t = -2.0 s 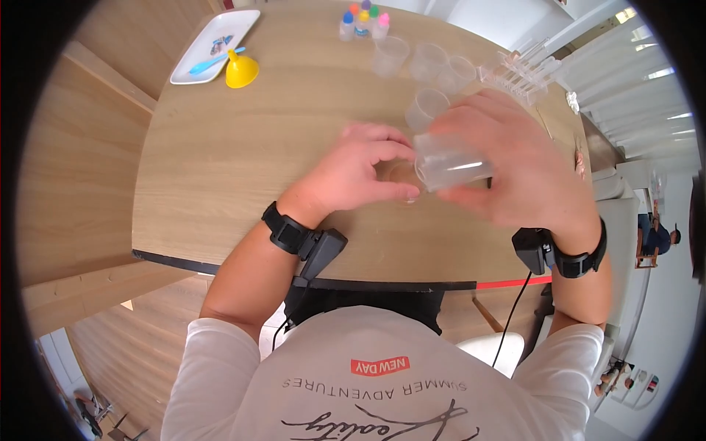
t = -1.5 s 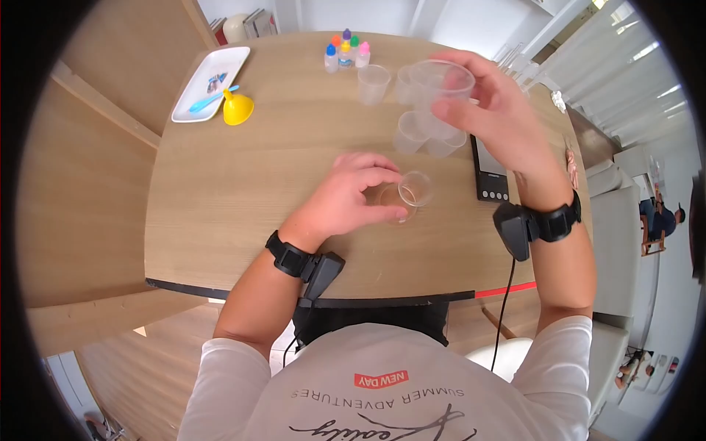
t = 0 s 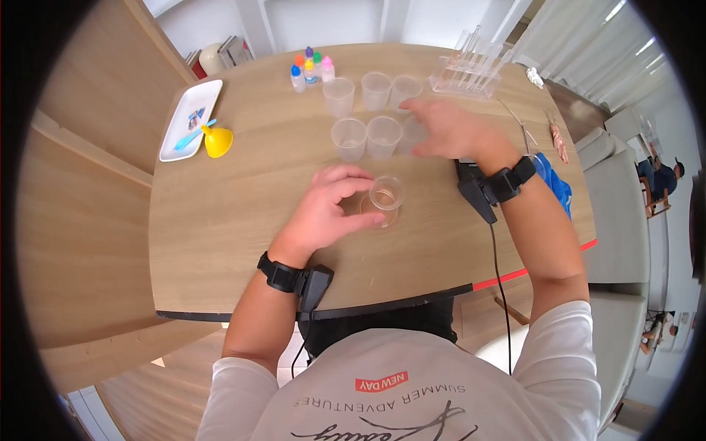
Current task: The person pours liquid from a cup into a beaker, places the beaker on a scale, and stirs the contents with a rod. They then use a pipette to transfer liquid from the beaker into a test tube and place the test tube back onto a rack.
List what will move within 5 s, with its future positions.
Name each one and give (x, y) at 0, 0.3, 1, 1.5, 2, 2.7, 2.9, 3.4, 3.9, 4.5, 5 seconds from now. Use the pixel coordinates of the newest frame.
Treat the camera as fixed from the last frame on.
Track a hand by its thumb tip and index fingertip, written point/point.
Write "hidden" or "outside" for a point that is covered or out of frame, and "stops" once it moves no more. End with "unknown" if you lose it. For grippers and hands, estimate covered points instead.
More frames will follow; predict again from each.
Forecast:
glass conical flask: (382, 201) (381, 202) (382, 202) (381, 201) (383, 200) (381, 202) (382, 203) (394, 203) (529, 153) (520, 151) (519, 146)
small glass beaker: hidden (534, 168) (531, 171) (482, 140) stops
left hand: (377, 221)/(374, 188) (375, 221)/(377, 187) (373, 219)/(376, 186) (373, 219)/(375, 185) (377, 219)/(376, 186) (370, 221)/(373, 179) (348, 209)/(360, 174) (334, 192)/(347, 170) (343, 194)/(355, 178) stops
right hand: (419, 155)/(406, 108) (421, 152)/(414, 104) (517, 177)/(533, 142) (482, 142)/(491, 106) (474, 183)/(508, 148) (458, 202)/(483, 159) (400, 230)/(414, 167) (392, 214)/(397, 184) (524, 146)/(531, 127) (509, 150)/(516, 131) (509, 150)/(514, 130)

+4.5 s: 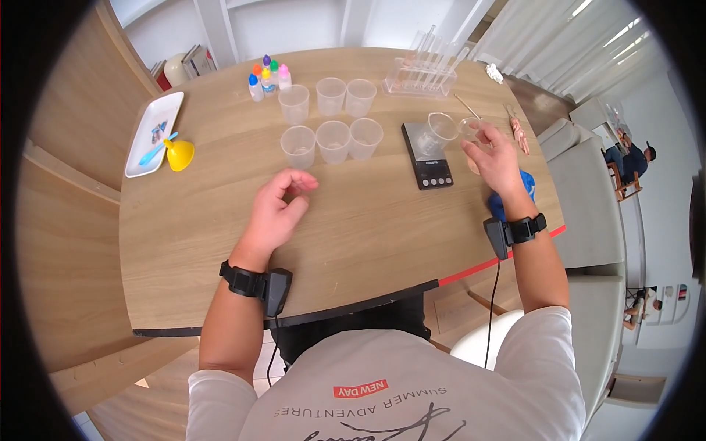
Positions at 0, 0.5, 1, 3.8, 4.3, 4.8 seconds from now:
glass conical flask: (477, 146) (475, 141) (474, 134) hidden (471, 126) (471, 126)

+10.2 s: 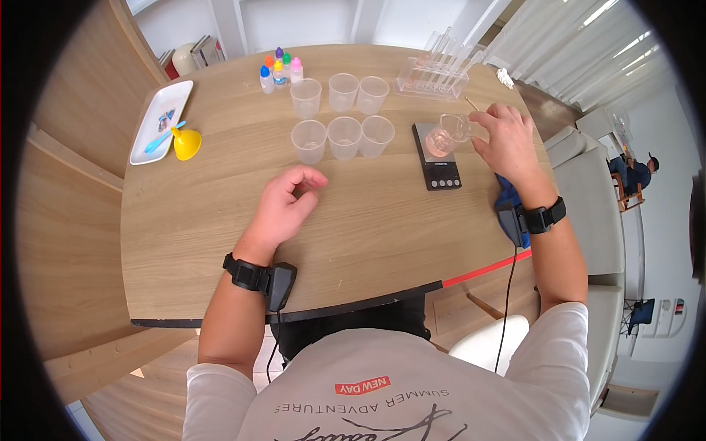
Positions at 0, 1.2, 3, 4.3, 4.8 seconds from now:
glass conical flask: (477, 128) (473, 125) (469, 107) stops
right hand: (481, 140)/(475, 119) (482, 138)/(472, 118) (475, 120)/(466, 112) stops

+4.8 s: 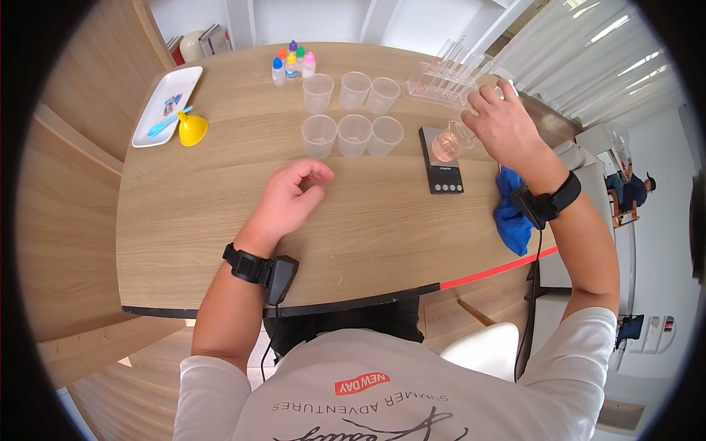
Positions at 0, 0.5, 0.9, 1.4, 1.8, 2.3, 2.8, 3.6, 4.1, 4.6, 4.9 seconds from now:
glass conical flask: (479, 114) (479, 114) (480, 114) (481, 113) (510, 119) (503, 152) (501, 156) (515, 155) stops
small glass beaker: (451, 141) (451, 141) (451, 141) (451, 141) (451, 141) (451, 141) (451, 141) (451, 141) (451, 141) (452, 142) (422, 175)
right hand: (483, 125)/(478, 121) (481, 125)/(477, 121) (483, 126)/(477, 121) (484, 125)/(475, 120) (497, 119)/(503, 101) (494, 143)/(501, 137) (489, 151)/(499, 143) (475, 177)/(491, 164) (487, 167)/(519, 149) (445, 141)/(482, 116) (412, 188)/(446, 136)

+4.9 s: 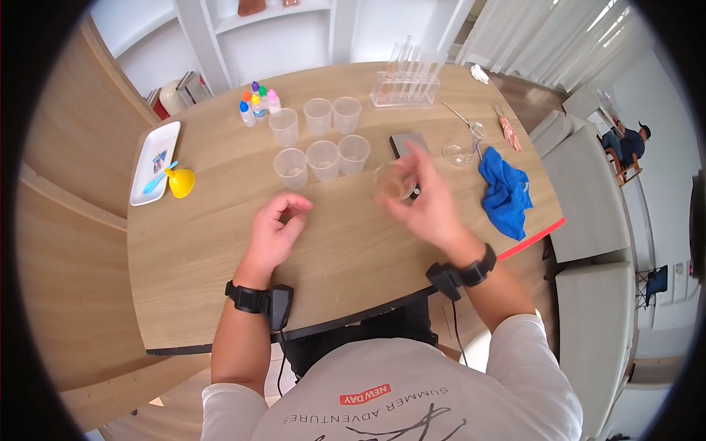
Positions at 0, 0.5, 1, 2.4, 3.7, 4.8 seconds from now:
glass conical flask: (463, 148) (463, 148) (461, 147) (394, 181) (387, 189) (387, 189)
small glass beaker: (393, 184) (367, 217) (365, 218) (365, 218) (381, 236) (429, 170)
right hand: (384, 199)/(406, 142) (360, 237)/(373, 176) (453, 140)/(487, 132) (389, 187)/(397, 164) (369, 258)/(386, 217) (423, 189)/(427, 147)

